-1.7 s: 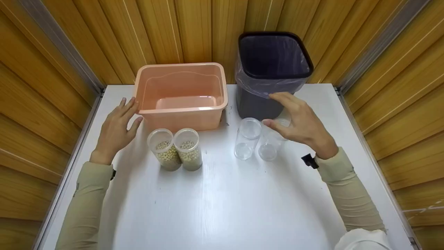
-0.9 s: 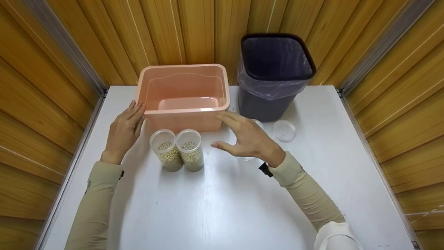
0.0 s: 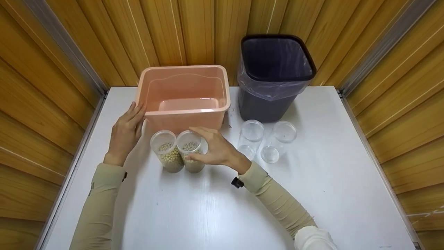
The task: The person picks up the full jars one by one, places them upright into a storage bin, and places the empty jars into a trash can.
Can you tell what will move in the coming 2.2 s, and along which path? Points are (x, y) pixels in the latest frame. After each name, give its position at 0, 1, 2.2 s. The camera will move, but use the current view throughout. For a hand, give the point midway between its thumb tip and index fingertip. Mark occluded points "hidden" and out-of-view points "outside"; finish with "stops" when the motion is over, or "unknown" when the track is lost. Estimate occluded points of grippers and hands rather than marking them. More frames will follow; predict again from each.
clear jar of soybeans: (191, 151) (192, 150) (194, 125)
right hand: (190, 145) (189, 145) (191, 116)

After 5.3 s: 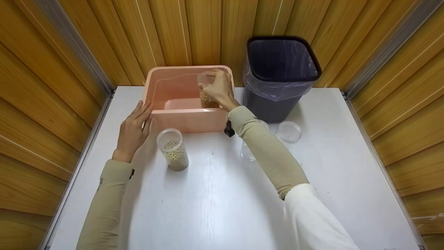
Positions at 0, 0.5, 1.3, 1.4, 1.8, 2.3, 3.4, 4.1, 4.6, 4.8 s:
clear jar of soybeans: (173, 150) (173, 150) (173, 150) (173, 150) (173, 150) (173, 150) (174, 150) (174, 150) (176, 142) (177, 137)
right hand: (205, 80) (207, 84) (206, 80) (205, 80) (193, 91) (179, 126) (168, 150) (169, 148) (170, 139) (171, 133)

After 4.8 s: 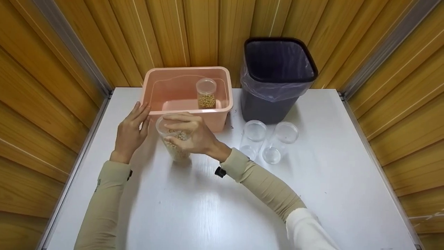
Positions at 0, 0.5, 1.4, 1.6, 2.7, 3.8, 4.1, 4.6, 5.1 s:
clear jar of soybeans: (174, 138) (173, 124) (170, 94) (169, 89) (176, 80) (176, 91) (175, 94) stops
right hand: (168, 134) (165, 119) (160, 80) (159, 74) (169, 65) (170, 83) (170, 86) (171, 91) (170, 84)

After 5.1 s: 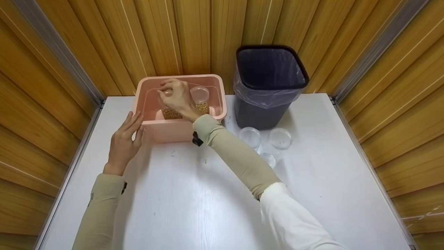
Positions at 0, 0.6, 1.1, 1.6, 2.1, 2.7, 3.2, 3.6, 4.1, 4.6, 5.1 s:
left hand: (146, 123) (146, 122) (148, 122) (163, 120) (182, 120) (202, 121) (218, 124) (227, 127) (235, 131) (246, 135) (257, 143)
right hand: (163, 94) (164, 92) (173, 92) (187, 94) (211, 96) (240, 95) (263, 91) (281, 88) (293, 88) (298, 89) (297, 90)

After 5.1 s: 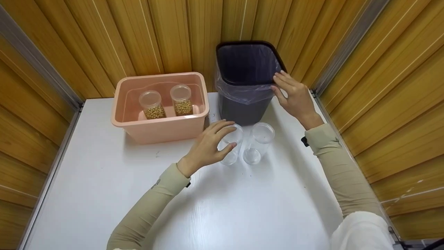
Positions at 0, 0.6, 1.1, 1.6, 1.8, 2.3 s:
empty clear plastic jar: (231, 144) (231, 144) (230, 142) (228, 137) (227, 131) (228, 114)
left hand: (240, 138) (242, 141) (242, 139) (242, 131) (241, 127) (241, 110)

